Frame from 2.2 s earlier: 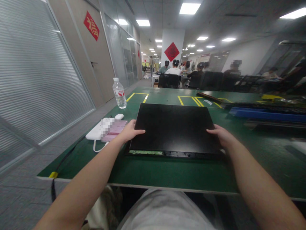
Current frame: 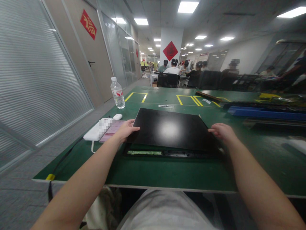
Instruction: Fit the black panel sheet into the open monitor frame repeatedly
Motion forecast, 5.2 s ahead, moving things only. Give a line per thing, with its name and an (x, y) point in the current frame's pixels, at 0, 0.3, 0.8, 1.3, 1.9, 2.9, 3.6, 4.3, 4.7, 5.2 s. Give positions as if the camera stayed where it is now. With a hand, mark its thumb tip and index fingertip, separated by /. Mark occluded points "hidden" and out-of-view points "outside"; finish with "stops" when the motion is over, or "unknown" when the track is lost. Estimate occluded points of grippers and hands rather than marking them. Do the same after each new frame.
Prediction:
right hand: (211, 128)/(212, 127) (211, 129)/(211, 128) (209, 129)/(209, 129) (209, 130)/(208, 129) stops

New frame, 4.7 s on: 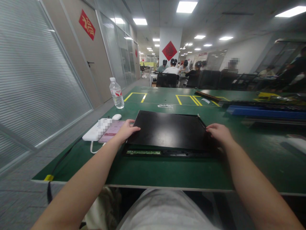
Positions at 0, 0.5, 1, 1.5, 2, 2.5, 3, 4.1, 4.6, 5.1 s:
left hand: (141, 129)/(137, 122) (141, 128)/(138, 121) (142, 130)/(139, 124) (141, 132)/(139, 128) (140, 132)/(138, 129) (133, 132)/(139, 130) (133, 132)/(139, 131) (143, 149)/(149, 133) (143, 149)/(149, 134) (137, 150)/(147, 133)

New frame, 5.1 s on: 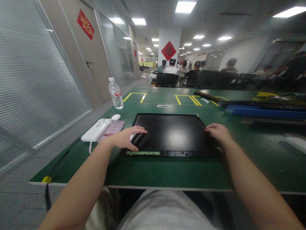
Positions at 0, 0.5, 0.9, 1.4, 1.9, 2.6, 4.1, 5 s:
left hand: (136, 150)/(147, 133) (137, 149)/(147, 135) (140, 146)/(145, 134) (132, 131)/(136, 129) (131, 132)/(136, 129) (131, 133)/(137, 129) (140, 150)/(147, 132) (140, 133)/(138, 123)
right hand: (206, 130)/(206, 130) (207, 130)/(206, 130) (207, 130)/(206, 130) (208, 130)/(206, 129) (208, 134)/(203, 131) stops

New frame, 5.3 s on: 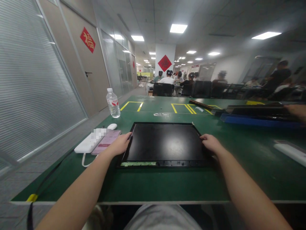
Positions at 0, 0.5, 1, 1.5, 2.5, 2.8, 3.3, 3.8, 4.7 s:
black panel sheet: (165, 141) (165, 139) (164, 138) (164, 139) (164, 138) (164, 138) (163, 137) (165, 135) (170, 129)
left hand: (131, 140)/(135, 133) (129, 139)/(134, 131) (133, 135)/(131, 128) (136, 139)/(135, 131) (135, 137)/(133, 129) (136, 137)/(134, 129) (137, 136)/(135, 129) (136, 134)/(135, 125) (129, 127)/(130, 123)
right hand: (204, 142)/(199, 139) (204, 142)/(199, 139) (204, 143)/(199, 139) (204, 142)/(199, 139) (204, 142)/(198, 139) (204, 142)/(198, 139) (203, 142)/(198, 139) (201, 138)/(200, 136) (208, 127)/(200, 127)

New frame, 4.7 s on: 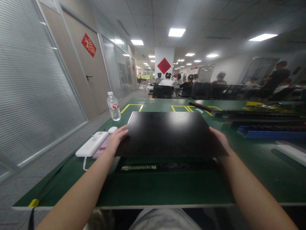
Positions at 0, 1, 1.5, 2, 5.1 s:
black panel sheet: (170, 132) (201, 121) (212, 123) (213, 125) hidden
left hand: (129, 130)/(130, 126) (134, 140)/(132, 128) (132, 145)/(136, 137) (133, 145)/(137, 139) (134, 133)/(135, 131)
right hand: (208, 128)/(200, 128) (224, 128)/(224, 129) (231, 131)/(237, 130) (230, 133)/(239, 133) unknown

